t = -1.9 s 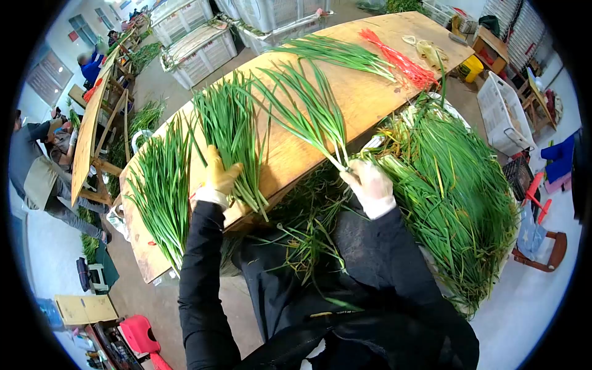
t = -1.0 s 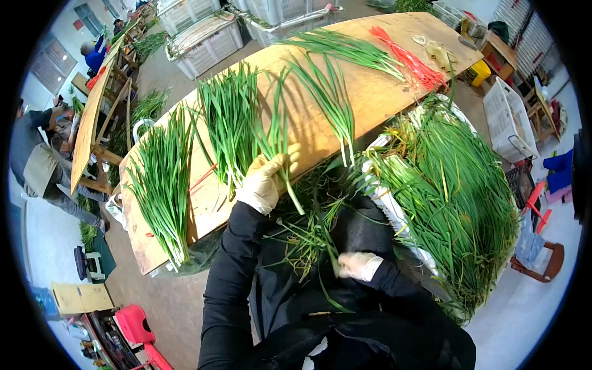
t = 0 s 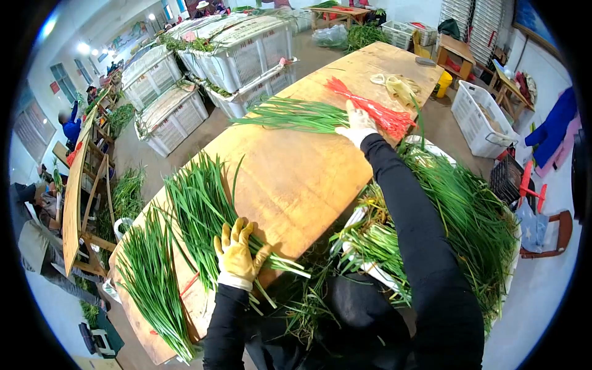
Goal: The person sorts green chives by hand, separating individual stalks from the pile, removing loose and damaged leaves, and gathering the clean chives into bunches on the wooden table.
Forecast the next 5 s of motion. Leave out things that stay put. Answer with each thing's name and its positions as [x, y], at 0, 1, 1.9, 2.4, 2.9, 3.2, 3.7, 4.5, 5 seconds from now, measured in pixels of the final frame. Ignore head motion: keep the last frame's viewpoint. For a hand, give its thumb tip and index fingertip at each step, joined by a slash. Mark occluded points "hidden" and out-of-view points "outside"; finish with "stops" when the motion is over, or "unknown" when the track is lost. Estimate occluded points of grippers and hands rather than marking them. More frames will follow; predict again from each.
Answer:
small bunch of green chives: [303, 116] [242, 247] [242, 247] [242, 247] [242, 247] [242, 247] [242, 247] [242, 247] hidden
single chive stalk: hidden hidden hidden [295, 204] [297, 225] [295, 225] [301, 228] [291, 226] [267, 247]
single red tie string: hidden [329, 225] [318, 135] stops
left hand: [269, 249]/[251, 225] [256, 261]/[256, 249] [294, 250]/[293, 223] [275, 245]/[269, 217] [316, 268]/[320, 261] [300, 260]/[316, 256] [297, 254]/[300, 256] [284, 261]/[293, 251] [249, 248]/[255, 244]
right hand: [338, 132]/[350, 103] [337, 250]/[343, 252] [341, 91]/[355, 88] [313, 230]/[317, 233] [337, 206]/[338, 210] [345, 319]/[357, 308] [310, 270]/[320, 272] [296, 292]/[307, 292] [314, 304]/[314, 308]

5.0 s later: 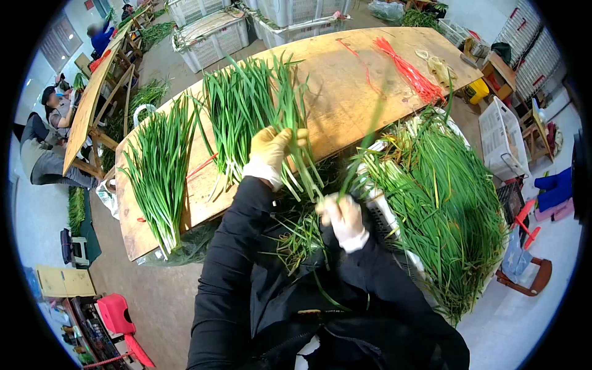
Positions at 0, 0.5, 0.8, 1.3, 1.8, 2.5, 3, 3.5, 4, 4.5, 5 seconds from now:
left hand: [286, 126]/[291, 126] [265, 156]/[244, 121] [281, 146]/[280, 144] [299, 147]/[296, 146] [283, 153]/[268, 132] [220, 181]/[209, 174] [262, 162]/[222, 135] [260, 154]/[228, 137] [243, 146]/[240, 139] [282, 161]/[277, 151] [286, 155]/[281, 153]
right hand: [327, 202]/[323, 209] [307, 195]/[321, 192] [316, 171]/[311, 177] [305, 162]/[310, 166] [331, 251]/[338, 250] [299, 129]/[313, 121] [281, 174]/[286, 153] [290, 163]/[296, 154] [301, 158]/[306, 157] [303, 164]/[309, 161] [308, 169]/[307, 164]

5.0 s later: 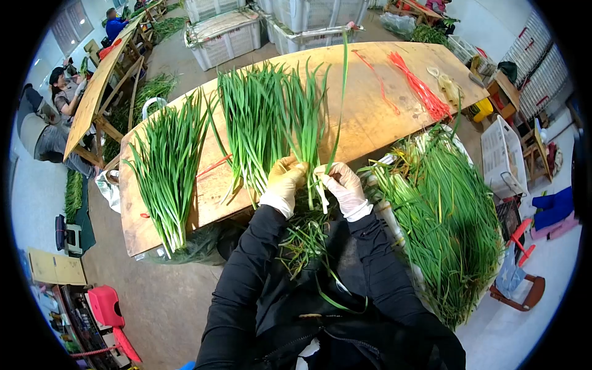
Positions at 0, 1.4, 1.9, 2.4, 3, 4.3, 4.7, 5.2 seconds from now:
large bunch of green chives: [259, 120] [262, 124] [265, 130] [275, 123] [299, 150] [279, 37] [212, 54] [242, 26]
left hand: [302, 163]/[297, 160] [257, 174]/[241, 167] [212, 166]/[203, 151] [292, 159]/[291, 161] [327, 243]/[305, 201] [307, 110]/[287, 66] [256, 76]/[253, 61] [291, 82]/[286, 56]
right hand: [324, 178]/[324, 173] [298, 145]/[302, 141] [306, 146]/[305, 143] [303, 148]/[299, 149] [308, 215]/[302, 201] [281, 125]/[275, 108] [282, 180]/[287, 130] [278, 165]/[282, 142]

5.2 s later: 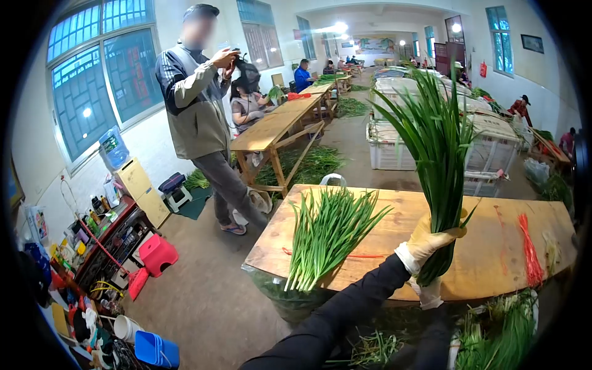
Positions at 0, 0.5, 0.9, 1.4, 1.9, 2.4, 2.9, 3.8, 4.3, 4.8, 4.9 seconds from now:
large bunch of green chives: [441, 176] [453, 218] [435, 266] [430, 270] [431, 269] [430, 271] [419, 263] [437, 209] [424, 204] [438, 205] [446, 206]
left hand: [459, 233]/[462, 215] [460, 215]/[462, 216] [390, 303]/[382, 291] [403, 309]/[404, 309] [396, 328]/[401, 325] [405, 339]/[407, 314] [417, 300]/[417, 294] [441, 255]/[440, 238] [430, 235]/[435, 232] [446, 238]/[444, 222] [445, 230]/[441, 214]
right hand: [412, 279]/[422, 265] [415, 299]/[413, 291] [417, 308]/[408, 305] [412, 318]/[409, 310] [417, 318]/[415, 306] [407, 318]/[416, 307] [393, 328]/[414, 311] [418, 267]/[422, 263] [411, 276]/[424, 260] [413, 273]/[421, 267] [412, 279]/[416, 274]

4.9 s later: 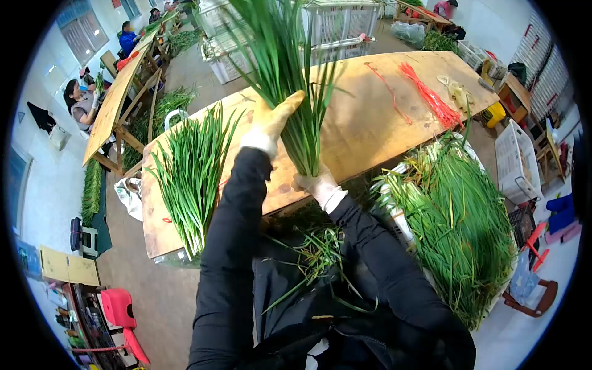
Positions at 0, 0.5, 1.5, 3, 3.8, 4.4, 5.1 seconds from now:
large bunch of green chives: [290, 79] [304, 132] [319, 189] [273, 86] [287, 181] [289, 184] [285, 185]
left hand: [298, 105]/[287, 89] [328, 188]/[324, 178] [336, 277]/[343, 270] [281, 169]/[262, 146] [293, 250]/[303, 235] [293, 247]/[302, 238] [293, 244]/[309, 237]
right hand: [296, 174]/[299, 166] [313, 178]/[307, 180] [340, 210]/[301, 195] [245, 151]/[240, 137] [326, 151]/[325, 166] [312, 180]/[318, 190] [336, 198]/[334, 211]

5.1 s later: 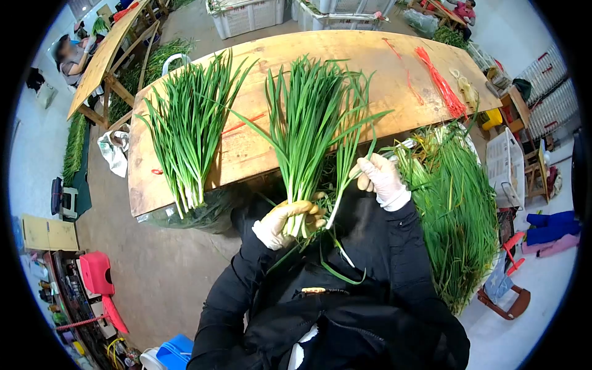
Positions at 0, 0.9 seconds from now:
right hand: [359, 159]/[354, 172] [352, 149]/[346, 168]

